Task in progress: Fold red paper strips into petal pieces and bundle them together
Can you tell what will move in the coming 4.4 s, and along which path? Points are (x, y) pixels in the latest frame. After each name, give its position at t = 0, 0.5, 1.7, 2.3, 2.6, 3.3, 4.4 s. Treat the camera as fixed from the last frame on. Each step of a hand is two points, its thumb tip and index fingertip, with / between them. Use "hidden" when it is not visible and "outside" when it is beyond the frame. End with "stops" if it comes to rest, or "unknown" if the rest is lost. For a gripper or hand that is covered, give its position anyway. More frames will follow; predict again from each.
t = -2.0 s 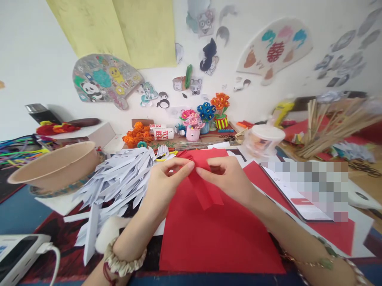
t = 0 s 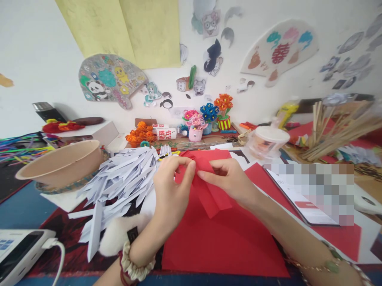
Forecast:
small folded red paper strip: (209, 191) (209, 190) (214, 187) (213, 188) (212, 184) (211, 151) (201, 149)
left hand: (192, 163)/(193, 170) (193, 162)/(194, 171) (196, 166)/(191, 183) (195, 165)/(187, 182) (194, 162)/(192, 173) (202, 167)/(197, 175) (194, 171)/(202, 173)
right hand: (198, 171)/(225, 177) (198, 173)/(220, 183) (203, 169)/(230, 176) (200, 173)/(220, 183) (199, 171)/(204, 182) (204, 160)/(209, 172) (204, 162)/(208, 175)

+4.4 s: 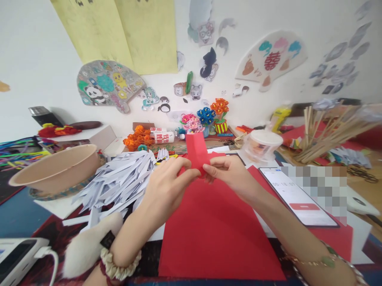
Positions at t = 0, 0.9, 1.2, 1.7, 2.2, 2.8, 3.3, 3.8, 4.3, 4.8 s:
small folded red paper strip: (197, 153) (201, 152) (204, 152) (205, 155) (206, 156) (206, 155) (210, 151) (210, 151) (201, 157) (198, 171)
left hand: (191, 175)/(199, 176) (195, 169)/(194, 177) (195, 169)/(196, 177) (195, 170)/(194, 180) (197, 171)/(195, 183) (196, 169)/(196, 179) (203, 173)/(203, 187) (203, 175)/(204, 186) (195, 168)/(190, 184) (191, 167)/(190, 171)
right hand: (201, 166)/(205, 178) (197, 176)/(197, 179) (197, 174)/(199, 180) (197, 175)/(198, 180) (198, 176)/(199, 179) (199, 175)/(200, 177) (204, 171)/(206, 176) (204, 170)/(208, 178) (199, 171)/(201, 181) (195, 178)/(199, 185)

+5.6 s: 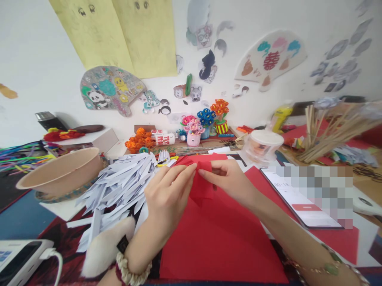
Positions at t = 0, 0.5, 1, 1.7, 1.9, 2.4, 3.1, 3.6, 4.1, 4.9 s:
small folded red paper strip: (202, 184) (201, 184) (207, 184) (209, 178) (209, 178) (210, 178) stops
left hand: (191, 174)/(197, 168) (195, 170)/(195, 174) (198, 172)/(195, 177) (200, 174)/(194, 181) (201, 174)/(195, 182) (197, 173)/(196, 182) (192, 167)/(188, 188) (196, 175)/(195, 180) stops
right hand: (198, 170)/(206, 183) (198, 174)/(217, 185) (198, 172)/(215, 184) (198, 175)/(199, 179) (198, 175)/(201, 179) (201, 176)/(202, 181) (200, 177)/(211, 185) (199, 178)/(212, 185) (200, 180)/(211, 186) (199, 179)/(208, 185)

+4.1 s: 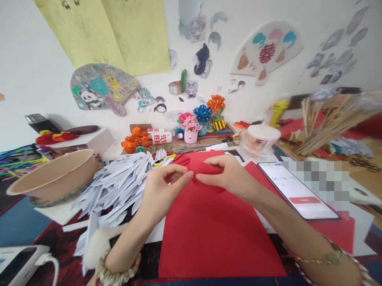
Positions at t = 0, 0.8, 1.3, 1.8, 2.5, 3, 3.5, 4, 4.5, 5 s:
small folded red paper strip: (208, 176) (208, 174) (209, 175) (210, 174) (206, 177) (190, 151) (192, 155) (199, 149) (197, 153) (197, 153)
left hand: (195, 174)/(191, 179) (195, 173)/(191, 181) (195, 172)/(192, 181) (195, 173)/(191, 191) (193, 172)/(190, 175) (195, 170)/(185, 176) (183, 172)/(192, 175) (190, 169)/(183, 157) (190, 169)/(189, 174) (191, 170)/(190, 177)
right hand: (197, 178)/(207, 183) (196, 178)/(205, 183) (196, 175)/(203, 182) (197, 172)/(207, 181) (194, 182)/(210, 189) (194, 165)/(196, 173) (195, 165)/(204, 183) (195, 168)/(196, 178) (191, 173)/(194, 181) (192, 172)/(193, 178)

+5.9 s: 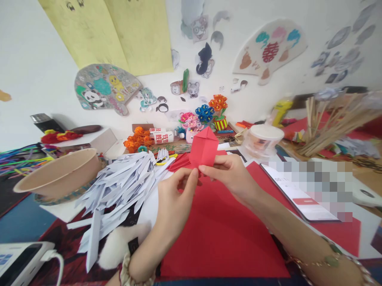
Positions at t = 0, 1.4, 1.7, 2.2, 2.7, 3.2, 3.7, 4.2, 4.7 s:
small folded red paper strip: (204, 149) (203, 150) (200, 160) (201, 178) (202, 185) (203, 188) stops
left hand: (198, 171)/(201, 185) (198, 172)/(198, 180) (194, 172)/(190, 181) (195, 180)/(188, 186) (191, 186)/(192, 186) (192, 184)/(195, 187) (195, 187)/(196, 190) (193, 187)/(197, 190) (189, 183)/(197, 189)
right hand: (200, 168)/(202, 175) (197, 166)/(205, 179) (211, 148)/(203, 146) (205, 176)/(212, 175) (212, 186)/(213, 183) (212, 182)/(206, 182) (214, 181)/(207, 186) (216, 182)/(208, 188) (217, 182)/(209, 189)

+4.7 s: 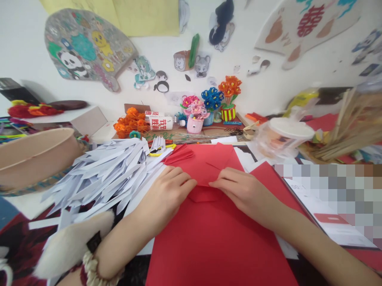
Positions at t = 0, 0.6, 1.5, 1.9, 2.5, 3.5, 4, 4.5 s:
small folded red paper strip: (204, 193) (205, 194) (207, 192) (206, 192) (206, 191) (206, 183) (206, 176) (213, 174)
left hand: (187, 184)/(197, 191) (195, 190)/(195, 191) (198, 198)/(201, 192) (196, 197)/(200, 191) (193, 194)/(196, 192) (204, 193)/(196, 196) (220, 188)/(212, 189) (204, 176)/(198, 188)
right hand: (222, 185)/(210, 191) (220, 185)/(210, 190) (215, 189)/(210, 188) (215, 188)/(210, 188) (217, 188)/(214, 187) (212, 189)/(211, 173) (210, 196)/(214, 200) (218, 189)/(222, 197)

